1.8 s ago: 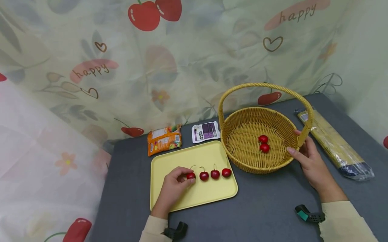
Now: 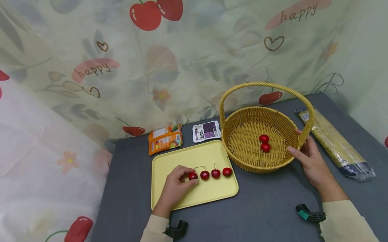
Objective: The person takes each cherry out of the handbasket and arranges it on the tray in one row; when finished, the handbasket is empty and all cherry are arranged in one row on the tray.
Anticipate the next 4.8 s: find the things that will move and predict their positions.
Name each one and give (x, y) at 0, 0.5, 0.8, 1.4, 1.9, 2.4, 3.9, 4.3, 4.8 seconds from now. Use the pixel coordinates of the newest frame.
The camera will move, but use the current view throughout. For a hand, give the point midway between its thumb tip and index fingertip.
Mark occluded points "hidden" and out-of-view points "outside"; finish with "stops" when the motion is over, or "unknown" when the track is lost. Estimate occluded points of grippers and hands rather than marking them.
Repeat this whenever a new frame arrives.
red cherry: (266, 147) (266, 147) (266, 147) (266, 147) (266, 147) (266, 147) hidden (269, 157) (266, 153)
left hand: (197, 174) (188, 163) (180, 157) (190, 146) (211, 135) (238, 127) (272, 149) (270, 156) (269, 154)

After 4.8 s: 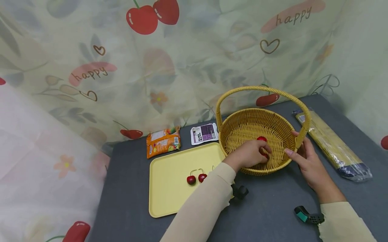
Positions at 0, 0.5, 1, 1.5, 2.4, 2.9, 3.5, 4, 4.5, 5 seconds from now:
red cherry: (264, 155) (264, 145) (259, 136) (253, 137) (225, 154) (203, 162) (183, 171) (177, 177) (179, 180) (180, 181)
left hand: (267, 156) (266, 145) (263, 135) (256, 135) (229, 149) (207, 157) (187, 166) (181, 173) (183, 178) (184, 178)

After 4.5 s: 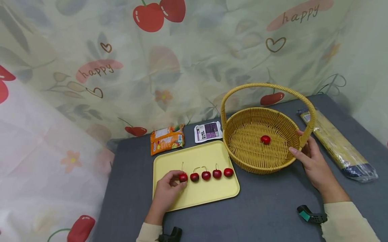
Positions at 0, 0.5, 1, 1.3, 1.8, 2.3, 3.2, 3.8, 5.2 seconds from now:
left hand: (186, 176) (187, 176) (187, 176) (187, 177) (187, 176) (172, 163) (187, 141) (221, 133) (264, 121)

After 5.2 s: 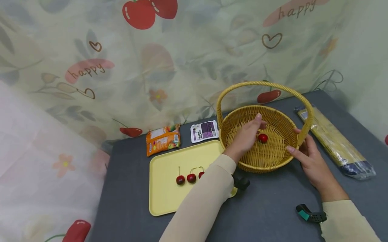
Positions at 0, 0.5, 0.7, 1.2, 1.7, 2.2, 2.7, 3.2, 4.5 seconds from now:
red cherry: (263, 138) (263, 142) (263, 144) (264, 140) (266, 135) (264, 132) (256, 138) (241, 147) (189, 161)
left hand: (261, 120) (262, 143) (262, 145) (266, 142) (268, 135) (266, 130) (258, 138) (246, 146) (195, 156)

